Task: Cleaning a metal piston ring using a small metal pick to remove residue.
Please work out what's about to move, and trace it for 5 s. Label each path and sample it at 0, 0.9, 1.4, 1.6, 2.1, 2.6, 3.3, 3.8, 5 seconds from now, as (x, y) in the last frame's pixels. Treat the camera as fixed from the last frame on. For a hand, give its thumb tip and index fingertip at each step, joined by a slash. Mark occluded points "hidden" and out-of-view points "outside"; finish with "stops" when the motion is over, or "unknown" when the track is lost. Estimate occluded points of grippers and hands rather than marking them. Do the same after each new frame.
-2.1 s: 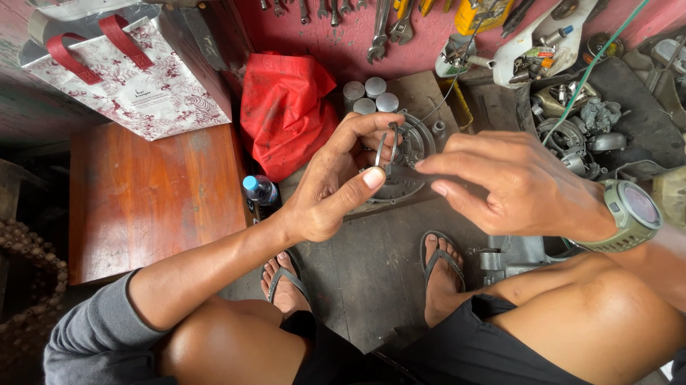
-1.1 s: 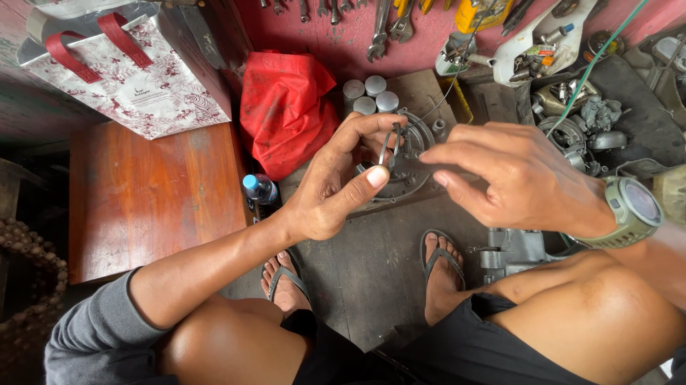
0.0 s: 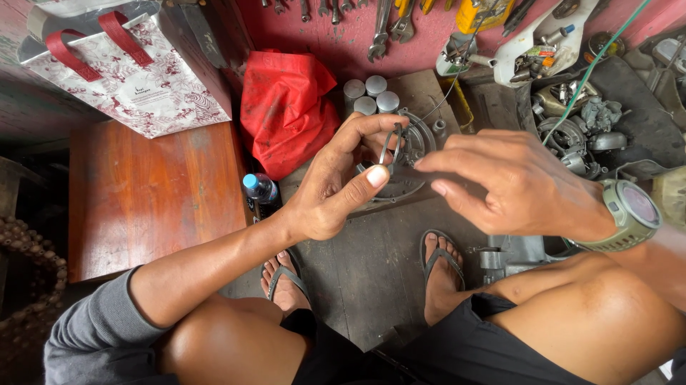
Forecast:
flat dark metal pick: (420, 174) (422, 169) (421, 177) (425, 166) (429, 161) (425, 169) (430, 161) stops
right hand: (434, 182)/(420, 166) (434, 180)/(421, 163) (435, 188)/(420, 168) (440, 176)/(426, 159) (444, 167)/(428, 153) (439, 175)/(426, 161) (444, 167)/(431, 153) stops

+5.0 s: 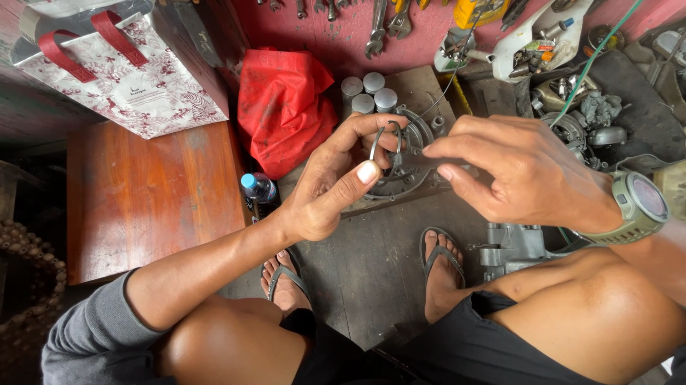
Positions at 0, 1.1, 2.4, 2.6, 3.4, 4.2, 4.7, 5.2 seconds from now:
right hand: (440, 165)/(429, 151) (439, 166)/(429, 152) (437, 175)/(425, 161) (440, 165)/(428, 150) (438, 165)/(428, 151) (436, 169)/(425, 156) (435, 179)/(424, 164) (434, 180)/(424, 163)

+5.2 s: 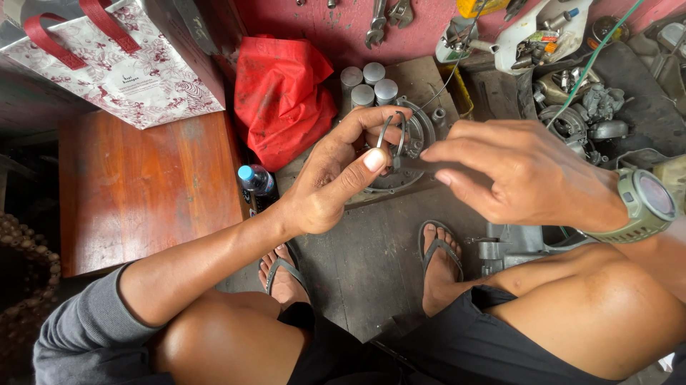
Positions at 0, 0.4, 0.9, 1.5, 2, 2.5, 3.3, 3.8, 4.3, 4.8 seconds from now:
metal piston ring: (391, 138) (391, 137) (393, 137) (396, 146) (411, 162) (415, 178) (418, 191) stops
flat dark metal pick: (427, 165) (428, 157) (426, 162) (432, 155) (438, 161) (436, 167) (440, 175) (441, 173) (434, 184) (432, 177)
left hand: (379, 158)/(402, 113) (378, 155)/(402, 114) (380, 155)/(403, 115) (384, 161)/(408, 125) (405, 190)/(420, 138) (420, 211)/(425, 148) (433, 224)/(417, 149) (430, 223)/(418, 162) (433, 227)/(420, 166) (432, 223)/(414, 158)
right hand: (438, 173)/(428, 156) (440, 162)/(428, 147) (438, 169)/(428, 153) (448, 155)/(440, 145) (456, 159)/(448, 148) (450, 169)/(443, 154) (439, 188)/(439, 174) (443, 183)/(435, 167) (435, 197)/(440, 186) (437, 189)/(436, 171)

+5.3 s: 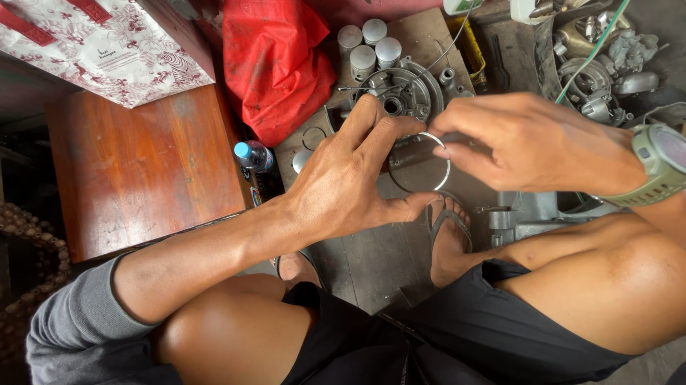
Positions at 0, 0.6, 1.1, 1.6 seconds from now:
flat dark metal pick: (434, 144) (431, 146) (434, 145) (440, 131)
right hand: (441, 155)/(441, 138) (439, 157)/(444, 142) (445, 157)/(442, 138) (451, 141)/(443, 123)

